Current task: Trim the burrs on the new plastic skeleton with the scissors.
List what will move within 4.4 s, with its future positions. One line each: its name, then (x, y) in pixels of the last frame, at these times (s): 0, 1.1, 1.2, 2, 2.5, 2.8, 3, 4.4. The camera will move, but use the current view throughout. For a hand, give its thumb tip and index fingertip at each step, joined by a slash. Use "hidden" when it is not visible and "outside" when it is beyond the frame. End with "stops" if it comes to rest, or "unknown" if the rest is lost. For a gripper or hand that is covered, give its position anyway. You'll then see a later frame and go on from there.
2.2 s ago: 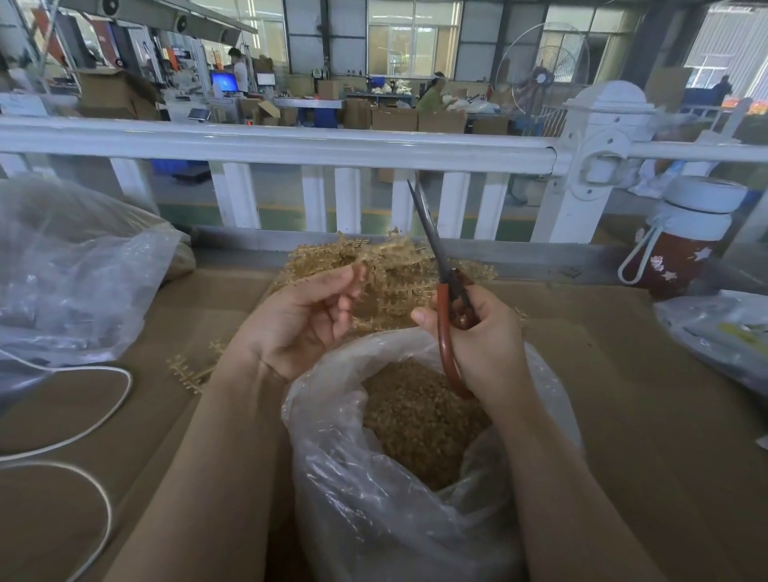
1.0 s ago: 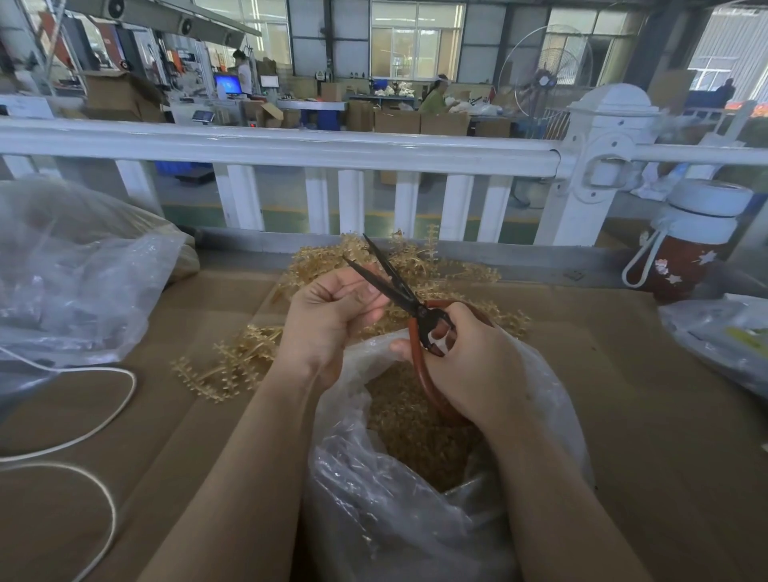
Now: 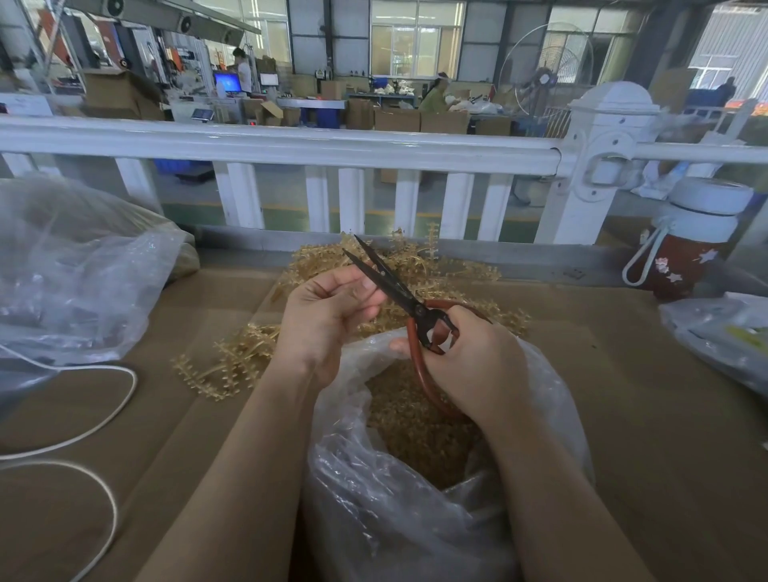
red-handled scissors: (419, 312) (419, 310) (419, 310) (422, 309) (421, 310) (423, 309) (428, 306) (439, 288)
amber plastic skeleton: (368, 272) (366, 265) (366, 265) (377, 272) (377, 270) (382, 268) (380, 271) (394, 299)
left hand: (374, 283)/(375, 274) (377, 290)/(383, 278) (377, 289)/(382, 277) (387, 295)/(381, 279) (384, 296)/(381, 281) (387, 293)/(387, 280) (379, 292)/(376, 279) (418, 320)/(393, 303)
right hand: (391, 342)/(426, 335) (385, 343)/(420, 328) (386, 343)/(422, 329) (395, 339)/(430, 332) (395, 339)/(420, 324) (396, 336)/(419, 335) (401, 329)/(426, 340) (415, 322)/(415, 317)

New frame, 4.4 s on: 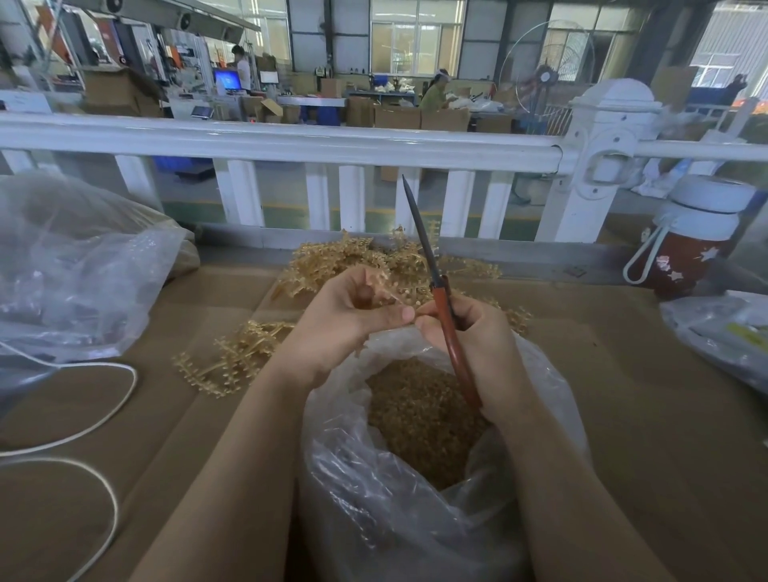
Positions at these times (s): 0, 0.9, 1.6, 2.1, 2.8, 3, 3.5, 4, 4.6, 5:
red-handled scissors: (439, 286) (428, 295) (413, 316) stops
amber plastic skeleton: (395, 296) (379, 301) (357, 286) (355, 290) (357, 291) (359, 291) (359, 290) (363, 298) (364, 301) (369, 302)
left hand: (418, 317)/(393, 300) (395, 303)/(394, 298) (359, 295)/(367, 289) (359, 295)/(368, 295) (369, 301)/(373, 293) (373, 300)/(377, 293) (368, 290)/(371, 285) (379, 300)/(378, 294) (364, 286)/(370, 283) (376, 296)/(381, 294)
right hand: (416, 319)/(416, 314) (395, 325)/(417, 312) (383, 349)/(415, 328) (384, 346)/(415, 325) stops

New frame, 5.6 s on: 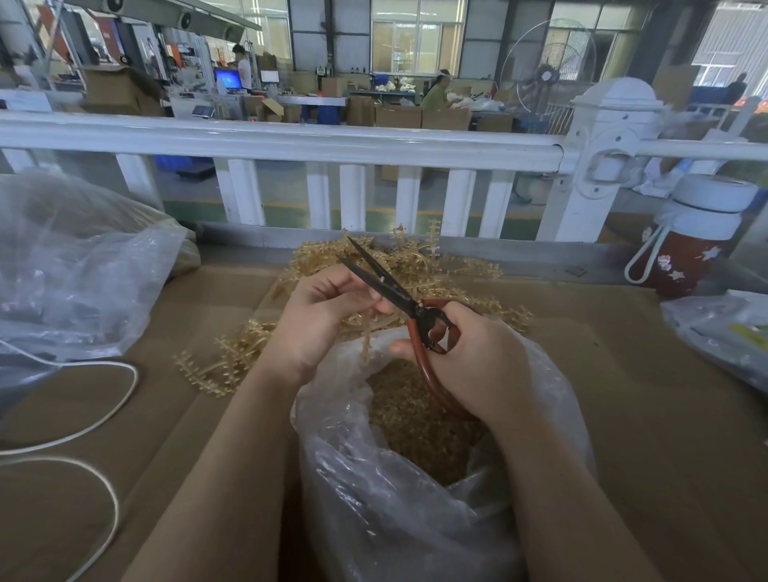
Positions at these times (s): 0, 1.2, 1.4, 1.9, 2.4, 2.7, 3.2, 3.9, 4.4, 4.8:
red-handled scissors: (418, 313) (435, 298) (436, 293) (438, 292) (475, 275) (469, 274) (422, 307) stops
amber plastic skeleton: (371, 304) (381, 315) (395, 327) (398, 314) (404, 291) (402, 285) (338, 261) (348, 269) (342, 269) (342, 267)
left hand: (377, 292)/(388, 294) (383, 303)/(387, 312) (395, 310)/(400, 311) (409, 287)/(392, 263) (401, 332)/(400, 317) (398, 316)/(405, 312) (367, 278)/(373, 269) (376, 287)/(385, 280) (374, 282)/(379, 277) (373, 281)/(375, 277)
right hand: (390, 339)/(420, 324) (404, 323)/(432, 323) (409, 321)/(424, 318) (408, 325)/(410, 328) (432, 304)/(435, 308) (432, 296)/(432, 301) (387, 339)/(423, 323) (390, 341)/(426, 321) (389, 341)/(425, 327) (391, 336)/(438, 333)

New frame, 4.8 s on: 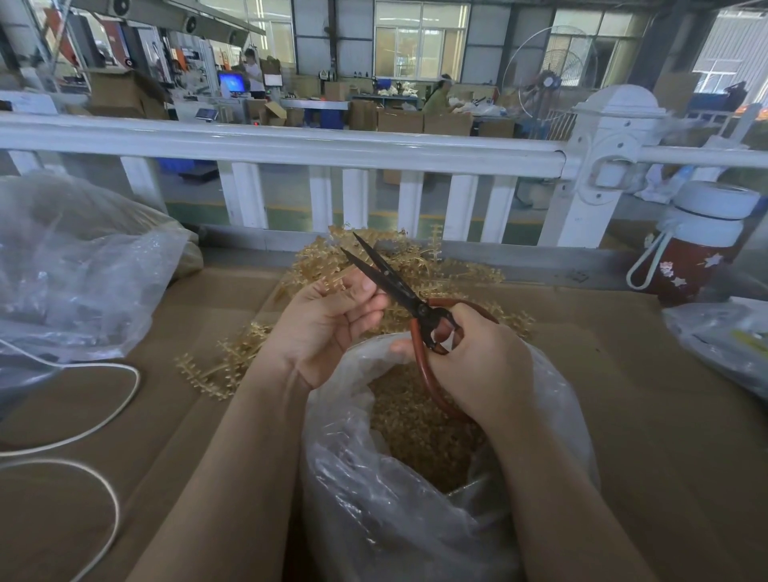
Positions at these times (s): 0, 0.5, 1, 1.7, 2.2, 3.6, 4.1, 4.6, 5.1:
red-handled scissors: (422, 312) (437, 294) (438, 293) (424, 313) (424, 313) (424, 317) (419, 319) stops
amber plastic skeleton: (343, 272) (376, 296) (400, 303) (344, 272) (346, 276) (339, 273) (354, 283) (346, 281) (343, 281)
left hand: (374, 287)/(376, 282) (402, 311)/(405, 305) (411, 300)/(410, 305) (371, 285)/(362, 273) (379, 291)/(368, 274) (360, 292)/(349, 280) (374, 310)/(361, 287) (373, 305)/(363, 284) (371, 299)/(359, 271)
right hand: (392, 342)/(439, 339) (402, 317)/(421, 332) (409, 320)/(420, 320) (391, 338)/(423, 320) (393, 339)/(432, 329) (395, 342)/(434, 329) (389, 344)/(429, 333) (389, 346)/(432, 337) (395, 343)/(425, 334)

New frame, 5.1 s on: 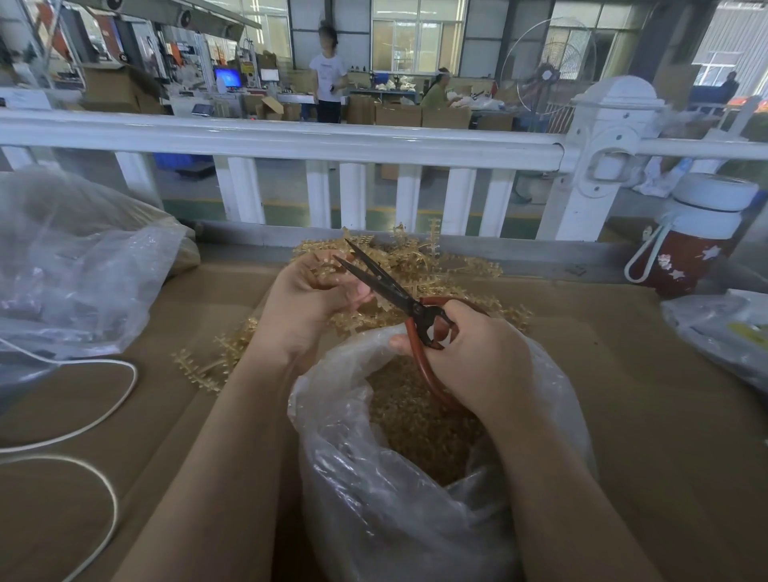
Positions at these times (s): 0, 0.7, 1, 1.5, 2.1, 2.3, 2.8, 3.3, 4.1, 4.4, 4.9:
red-handled scissors: (416, 311) (417, 310) (418, 313) (415, 312) (416, 310) (416, 309) (418, 310) (422, 307) (436, 295) (436, 291) (450, 281)
amber plastic skeleton: (341, 275) (349, 295) (353, 303) (356, 307) (356, 307) (354, 304) (365, 307) (378, 306) (388, 304) (388, 308) (395, 313)
left hand: (369, 292)/(357, 265) (368, 290)/(377, 287) (372, 294)/(377, 294) (370, 294)/(378, 292) (370, 291)/(375, 295) (372, 289)/(374, 290) (373, 301)/(372, 279) (381, 291)/(393, 291) (380, 278)/(391, 280) (385, 285)/(389, 281) (393, 280)/(399, 282)
right hand: (393, 336)/(424, 327) (390, 333)/(426, 322) (389, 339)/(423, 322) (388, 337)/(425, 326) (391, 336)/(430, 332) (393, 334)/(430, 331) (394, 335)/(432, 329) (407, 330)/(447, 340) (405, 313)/(431, 327) (407, 313)/(420, 328) (414, 312)/(419, 313)

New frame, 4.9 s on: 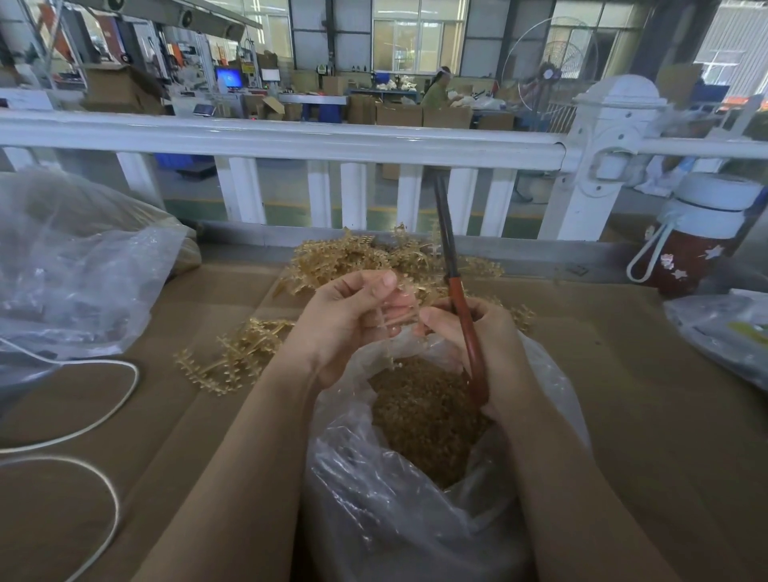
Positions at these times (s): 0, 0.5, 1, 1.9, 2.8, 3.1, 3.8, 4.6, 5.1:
red-handled scissors: (454, 281) (479, 275) (481, 272) (423, 306) (422, 304) (422, 305) (421, 304) (444, 287) (424, 306)
amber plastic skeleton: (398, 313) (415, 300) (413, 278) (362, 266) (357, 261) (357, 261) (358, 257) (418, 299) (391, 254)
left hand: (396, 280)/(402, 282) (400, 319)/(402, 306) (401, 314)/(408, 308) (382, 283)/(385, 268) (378, 280)/(380, 265) (382, 287)/(385, 273) (380, 286)/(387, 272) (418, 317)/(418, 304) (379, 283)/(394, 292)
right hand: (417, 312)/(423, 313) (439, 300)/(439, 309) (442, 292)/(439, 300) (388, 339)/(425, 324) (391, 339)/(429, 330) (392, 339)/(431, 322) (390, 340)/(429, 326) (419, 311)/(422, 320) (386, 338)/(426, 321)

